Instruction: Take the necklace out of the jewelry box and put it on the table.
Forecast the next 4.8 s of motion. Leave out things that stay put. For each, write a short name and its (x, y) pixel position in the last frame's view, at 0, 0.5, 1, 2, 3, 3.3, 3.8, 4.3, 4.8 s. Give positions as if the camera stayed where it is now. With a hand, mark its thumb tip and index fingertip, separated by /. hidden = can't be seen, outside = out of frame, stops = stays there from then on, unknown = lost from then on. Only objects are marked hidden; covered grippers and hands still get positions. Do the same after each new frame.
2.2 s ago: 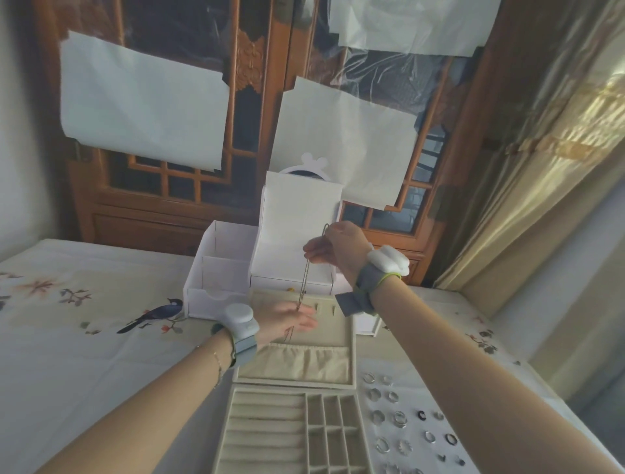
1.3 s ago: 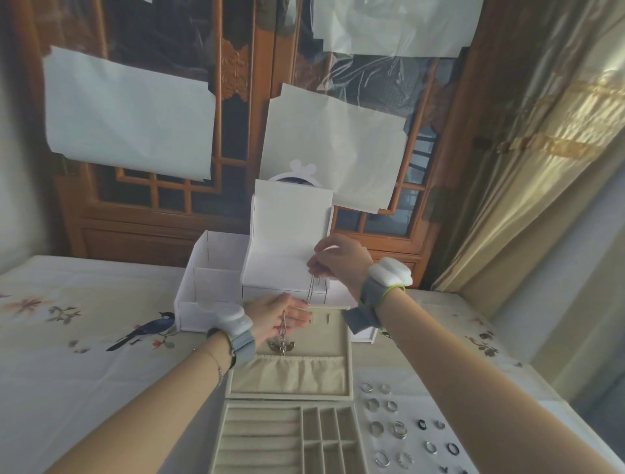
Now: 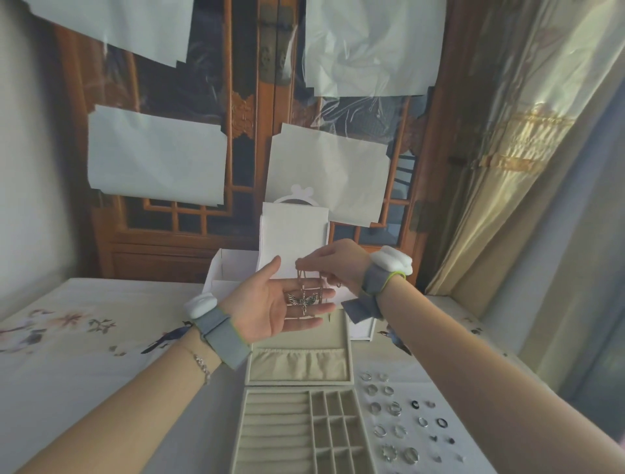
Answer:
silver necklace with winged pendant: (304, 295) (301, 316) (287, 327) outside (110, 460) (115, 449) (121, 450) (120, 447) (130, 426)
left hand: (286, 257)/(326, 288) (275, 255)/(330, 304) (263, 260)/(322, 313) (107, 463)/(113, 468) outside outside outside outside (116, 456)/(105, 452)
right hand: (296, 263)/(302, 269) (290, 286)/(303, 297) (283, 291)/(299, 302) (107, 437)/(123, 427) (146, 380)/(136, 387) (174, 362)/(162, 368) (177, 346)/(172, 349) (191, 333)/(183, 336) (181, 342)/(174, 349)

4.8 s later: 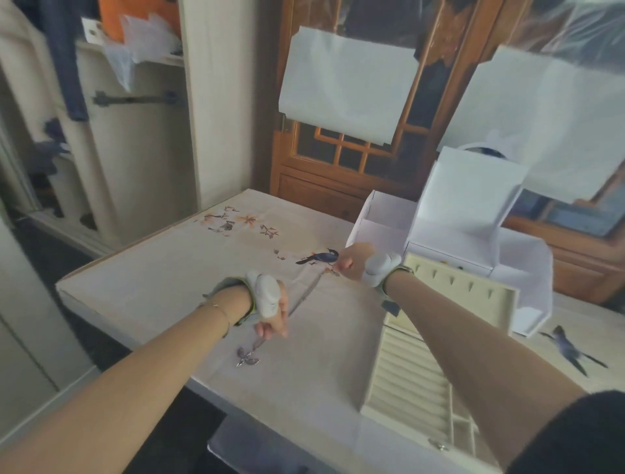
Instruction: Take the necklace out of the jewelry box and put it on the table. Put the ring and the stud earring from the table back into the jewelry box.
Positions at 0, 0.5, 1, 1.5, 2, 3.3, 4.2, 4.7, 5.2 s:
silver openwork ring: (566, 456) (566, 456) (566, 456) (566, 456) (566, 456) (559, 351) (523, 311) (491, 305) (378, 312)
left hand: (286, 333)/(279, 326) (402, 355)/(390, 353) (529, 437)/(520, 436) outside (558, 466)/(554, 461) (524, 316)/(563, 368) (492, 238)/(578, 309) (473, 239)/(539, 303) (371, 277)/(372, 300)
right hand: (341, 265)/(336, 268) (425, 326)/(421, 331) (584, 435)/(580, 445) outside outside (563, 354)/(557, 350) (516, 325)/(528, 319) (491, 320)/(501, 313) (379, 309)/(379, 307)

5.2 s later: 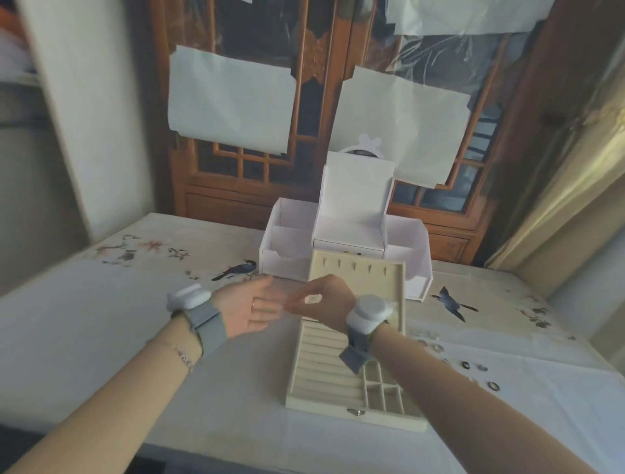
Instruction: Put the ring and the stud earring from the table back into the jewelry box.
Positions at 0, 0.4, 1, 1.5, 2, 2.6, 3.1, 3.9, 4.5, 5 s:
silver openwork ring: (286, 307) hidden hidden hidden (261, 350) stops
small silver hoop earring: hidden (476, 383) (476, 383) (476, 383) (476, 383) (476, 383) (476, 383) (472, 360) (469, 342) (441, 282)
black hoop earring: (493, 386) (493, 386) (493, 386) (493, 386) (493, 386) (493, 386) (493, 386) (490, 366) (487, 350) (447, 291)
left hand: (276, 276)/(284, 298) (240, 277)/(243, 295) (235, 285)/(243, 304) (335, 297)/(336, 318) (444, 346)/(440, 352) (474, 373)/(474, 370) (474, 380)/(474, 380) (472, 372)/(472, 378) (469, 344)/(463, 343) (436, 286)/(441, 284)
right hand: (286, 304)/(287, 302) (259, 339)/(265, 337) (262, 346)/(263, 346) (350, 320)/(353, 327) (477, 353)/(475, 360) (521, 384)/(510, 391) (502, 387)/(494, 386) (505, 381)/(501, 385) (491, 348)/(487, 351) (450, 294)/(450, 296)

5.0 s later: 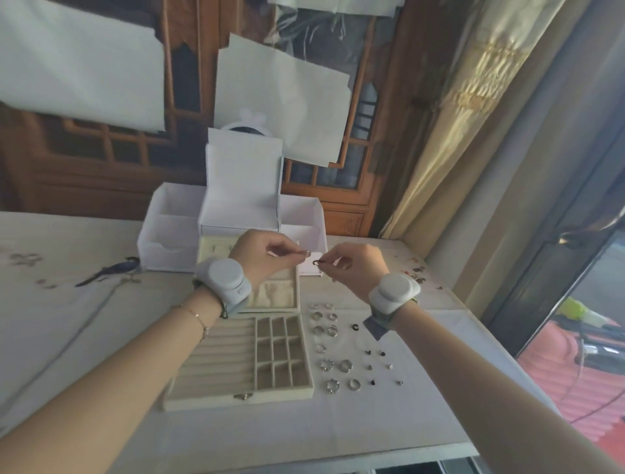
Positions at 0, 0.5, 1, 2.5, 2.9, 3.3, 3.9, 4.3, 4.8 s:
small silver hoop earring: (308, 254) (228, 240) (199, 240) hidden hidden (87, 393) stops
black hoop earring: (316, 262) (254, 241) (214, 242) (132, 370) (132, 385) stops
left hand: (305, 258)/(307, 255) (227, 241)/(226, 238) (197, 243)/(195, 235) (88, 385)/(89, 384) (84, 390)/(90, 389) (86, 391)/(90, 389) (169, 347)/(170, 343) (282, 356)/(280, 353) (338, 381)/(338, 379)
right hand: (321, 264)/(322, 266) (262, 242)/(261, 240) (225, 240)/(225, 239) (138, 366)/(139, 364) (138, 375)/(134, 376) (135, 385)/(134, 382) (221, 329)/(217, 333) (320, 349)/(316, 350) (362, 380)/(359, 383)

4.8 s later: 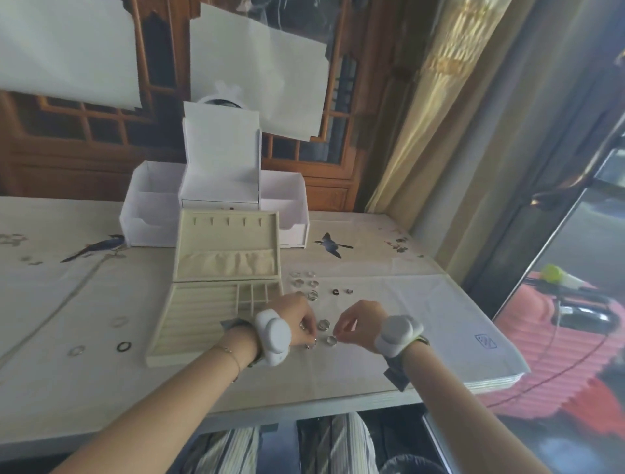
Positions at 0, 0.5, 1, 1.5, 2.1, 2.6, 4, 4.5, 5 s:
ornate silver ring: (311, 343) (311, 337) (311, 332) (273, 306) (253, 313) (256, 317) hidden (275, 335) (275, 335)
silver band ring: (331, 341) (328, 336) (325, 332) (286, 322) hidden hidden hidden hidden hidden
left hand: (315, 335)/(315, 334) (313, 340)/(313, 338) (311, 326)/(309, 326) (274, 311)/(271, 309) (255, 317)/(252, 316) (258, 322)/(256, 320) (281, 322)/(282, 324) (276, 315)/(275, 321) (307, 311)/(310, 313)
right hand: (338, 334)/(336, 338) (334, 340)/(332, 341) (327, 328)/(329, 332) (287, 319)/(288, 321) (277, 327)/(278, 332) (277, 330)/(279, 336) (305, 299)/(303, 316) (321, 298)/(318, 313) (324, 322)/(327, 326)

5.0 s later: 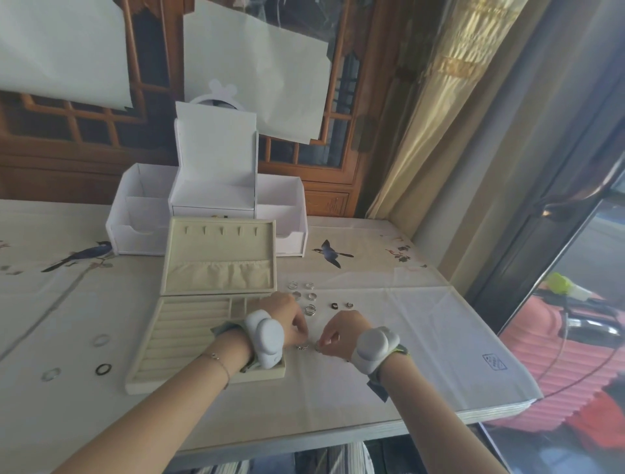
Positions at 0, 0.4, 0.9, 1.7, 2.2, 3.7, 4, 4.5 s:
spiky silver ring: (301, 345) (301, 343) (302, 340) (233, 331) (232, 339) hidden hidden (251, 362)
wide silver ring: (317, 346) (317, 347) (315, 346) (247, 348) hidden (252, 361) stops
left hand: (303, 331)/(306, 332) (299, 333)/(303, 326) (302, 326)/(304, 328) (235, 334)/(234, 333) (231, 338)/(232, 337) (235, 352)/(238, 354) (237, 355)/(234, 352) (275, 320)/(276, 318)
right hand: (322, 341)/(325, 345) (320, 345)/(325, 348) (316, 342)/(317, 342) (252, 340)/(251, 339) (254, 348)/(255, 351) (293, 321)/(294, 327) (304, 317)/(303, 322) (328, 308)/(325, 313)

